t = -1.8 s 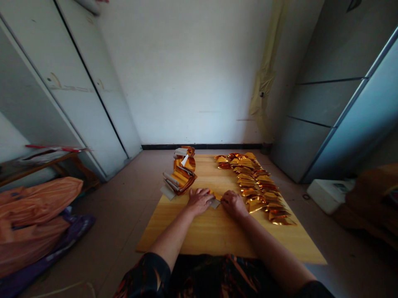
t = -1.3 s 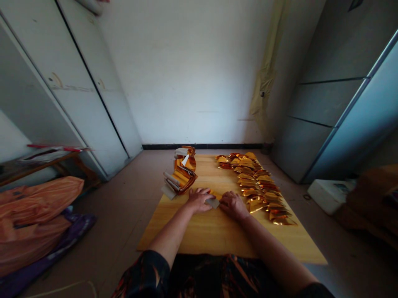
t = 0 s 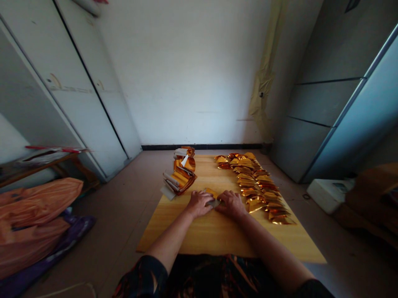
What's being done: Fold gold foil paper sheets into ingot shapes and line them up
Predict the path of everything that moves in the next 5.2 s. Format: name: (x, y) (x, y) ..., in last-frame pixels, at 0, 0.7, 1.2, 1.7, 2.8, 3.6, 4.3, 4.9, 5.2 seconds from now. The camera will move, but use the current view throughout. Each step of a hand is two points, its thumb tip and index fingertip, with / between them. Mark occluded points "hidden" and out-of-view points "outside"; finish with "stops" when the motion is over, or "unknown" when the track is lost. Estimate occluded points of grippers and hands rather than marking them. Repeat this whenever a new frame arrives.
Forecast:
right hand: (217, 206)/(218, 200) (217, 203)/(216, 199) (215, 199)/(215, 199) (216, 199)/(215, 197) (216, 199)/(216, 197) (222, 195)/(215, 192) (219, 194)/(217, 197) stops

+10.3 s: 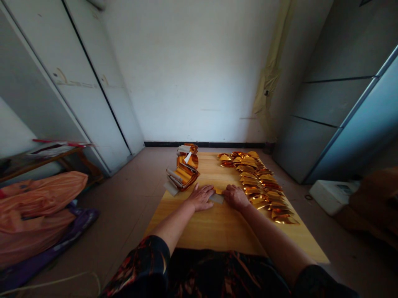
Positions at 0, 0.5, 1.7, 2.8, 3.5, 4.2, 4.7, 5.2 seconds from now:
left hand: (213, 204)/(216, 193) (212, 205)/(218, 191) (215, 204)/(217, 195) (216, 199)/(216, 196) stops

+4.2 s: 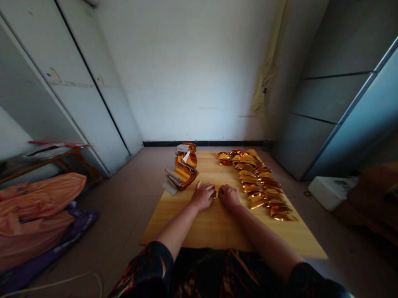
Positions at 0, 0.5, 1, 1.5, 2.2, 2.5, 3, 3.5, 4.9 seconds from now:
right hand: (222, 193)/(219, 193) (221, 193)/(219, 193) (223, 193)/(219, 193) (222, 195)/(219, 192) (217, 200)/(214, 201) (219, 198)/(216, 200) (220, 199)/(215, 197) (219, 197)/(215, 197) (217, 196)/(215, 196)

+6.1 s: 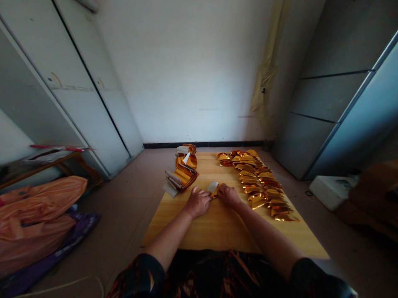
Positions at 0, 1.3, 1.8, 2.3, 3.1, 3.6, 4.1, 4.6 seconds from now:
right hand: (218, 192)/(218, 193) (218, 192)/(218, 193) (218, 193)/(218, 193) (220, 194)/(217, 193) (217, 197)/(218, 198) (215, 200)/(214, 202) (218, 201)/(219, 202) (219, 199)/(218, 202)

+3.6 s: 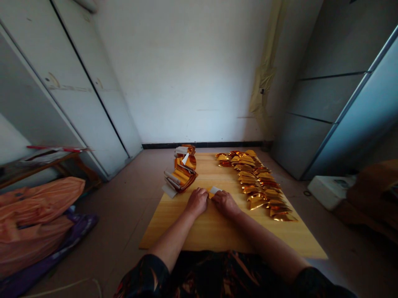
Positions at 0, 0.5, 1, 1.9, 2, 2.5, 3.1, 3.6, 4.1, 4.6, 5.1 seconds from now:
left hand: (205, 197)/(209, 198) (210, 198)/(209, 199) (210, 197)/(209, 198) (209, 197)/(209, 199) (209, 198)/(209, 200) (208, 200)/(211, 201) (213, 195)/(211, 194) (212, 196)/(211, 194) (202, 193)/(207, 192) (205, 197)/(207, 194) (205, 197)/(208, 189)
right hand: (214, 200)/(213, 203) (217, 202)/(218, 202) (218, 199)/(217, 202) (220, 197)/(218, 198) (220, 197)/(218, 198) (218, 193)/(220, 194) (219, 194)/(219, 194) (220, 194)/(219, 192) (216, 202)/(214, 206) (216, 201)/(212, 199) (213, 198)/(210, 201)

